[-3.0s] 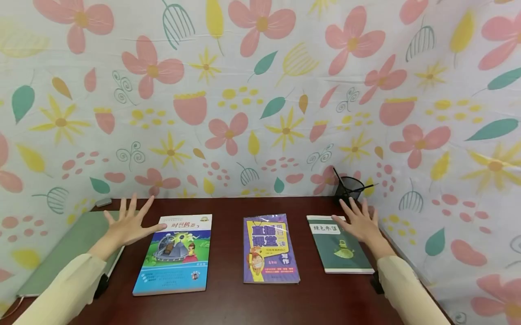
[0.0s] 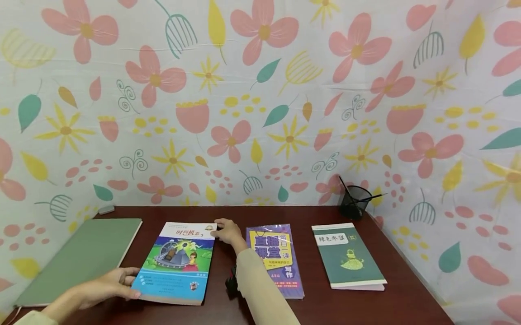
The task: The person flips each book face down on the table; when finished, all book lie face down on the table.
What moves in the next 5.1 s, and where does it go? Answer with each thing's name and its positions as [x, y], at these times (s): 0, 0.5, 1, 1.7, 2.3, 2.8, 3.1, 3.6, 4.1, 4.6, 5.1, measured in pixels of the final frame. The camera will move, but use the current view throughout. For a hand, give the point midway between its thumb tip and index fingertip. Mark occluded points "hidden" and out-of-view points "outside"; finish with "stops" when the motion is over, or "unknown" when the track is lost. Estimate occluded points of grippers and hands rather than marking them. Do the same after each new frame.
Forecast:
blue and white illustrated book: [178, 260] [177, 258] [174, 255] [162, 236] [164, 225] [166, 225] [172, 230] [181, 233] [180, 240] [182, 254] [183, 259]
left hand: [149, 279] [150, 274] [147, 266] [126, 242] [131, 231] unknown
right hand: [221, 228] [220, 227] [219, 225] [216, 216] [218, 207] [224, 199] [225, 204] [232, 206] [228, 211] [224, 220] [221, 223]

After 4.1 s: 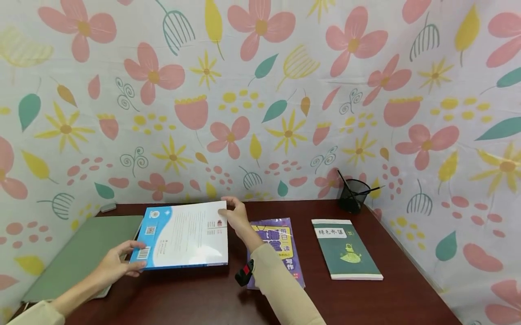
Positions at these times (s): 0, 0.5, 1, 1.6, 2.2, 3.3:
blue and white illustrated book: [182, 235] [184, 249] [186, 254] stops
left hand: [154, 255] [159, 276] [159, 283] [159, 279] [155, 235] [159, 240]
right hand: [228, 206] [225, 215] [222, 218] [224, 218] [238, 225] [236, 242]

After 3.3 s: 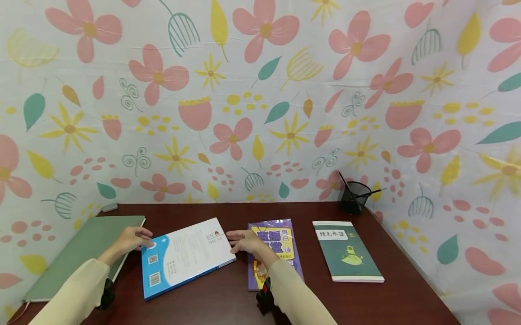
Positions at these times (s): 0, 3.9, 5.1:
left hand: [161, 239] [160, 273] [247, 252]

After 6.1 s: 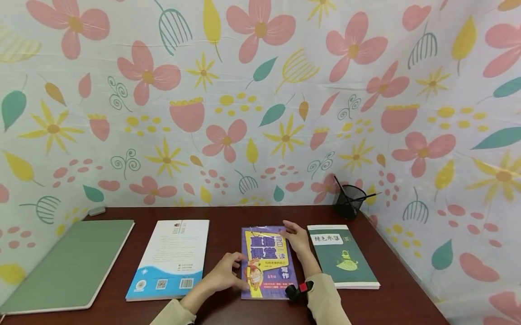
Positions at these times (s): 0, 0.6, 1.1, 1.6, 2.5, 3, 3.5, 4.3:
purple and yellow book: [268, 261] [268, 261] [268, 261] [269, 261] [270, 261] [270, 259] [270, 252] [267, 232]
left hand: [256, 275] [259, 281] [254, 278] [254, 287] [254, 287] [254, 286] [255, 279] [245, 254]
right hand: [290, 227] [291, 229] [291, 228] [292, 229] [296, 225] [298, 222] [302, 216] [306, 202]

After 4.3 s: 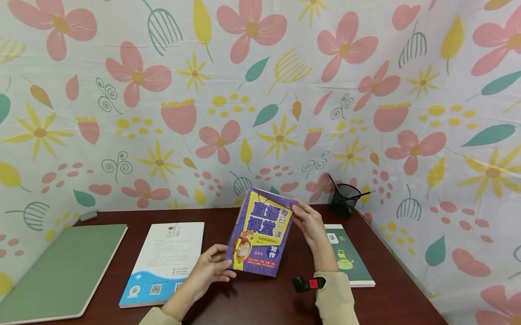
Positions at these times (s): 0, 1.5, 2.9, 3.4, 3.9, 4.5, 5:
purple and yellow book: [262, 233] [256, 225] [256, 240] [252, 244] [252, 250] stops
left hand: [240, 256] [227, 242] [236, 263] [239, 268] [241, 271] [231, 251] [224, 250]
right hand: [301, 202] [301, 197] [285, 206] [276, 210] [274, 216] [287, 219] [298, 236]

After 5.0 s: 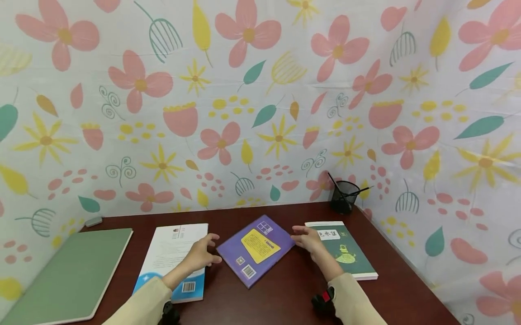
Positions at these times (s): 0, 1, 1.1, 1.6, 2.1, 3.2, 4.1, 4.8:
left hand: [229, 249] [235, 270] [237, 273] [240, 280] [243, 283] [249, 271] [322, 261] [338, 272]
right hand: [300, 233] [288, 230] [286, 228] [279, 224] [278, 221] [291, 215] unknown

